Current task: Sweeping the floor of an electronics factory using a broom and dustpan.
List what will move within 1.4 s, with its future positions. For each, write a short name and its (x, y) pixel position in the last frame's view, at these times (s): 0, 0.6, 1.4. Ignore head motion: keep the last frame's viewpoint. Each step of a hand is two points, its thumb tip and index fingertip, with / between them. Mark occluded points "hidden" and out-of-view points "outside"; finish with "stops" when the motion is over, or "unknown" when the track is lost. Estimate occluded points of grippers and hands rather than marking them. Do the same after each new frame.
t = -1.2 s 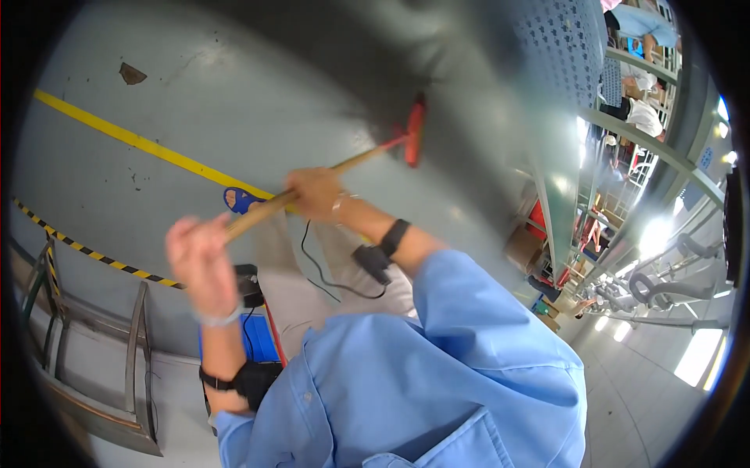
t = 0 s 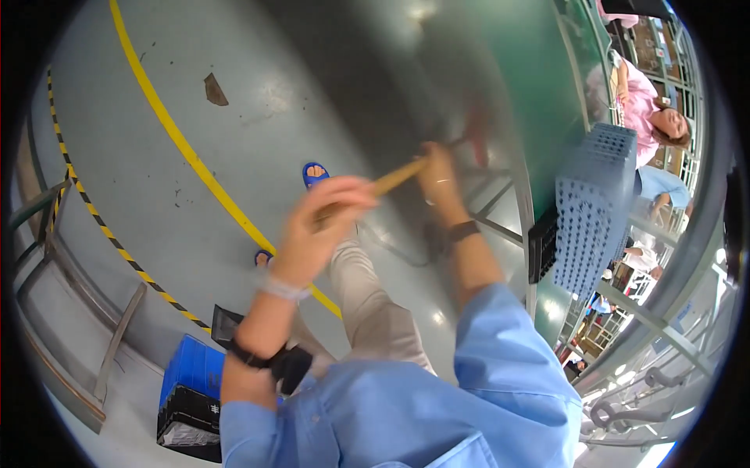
red broom with wooden handle: (408, 172) (273, 124) (271, 94)
left hand: (361, 215)/(364, 191) (100, 352)/(107, 348) (125, 295)/(125, 286)
right hand: (422, 155)/(427, 147) (227, 181)/(220, 166) (240, 143)/(236, 140)

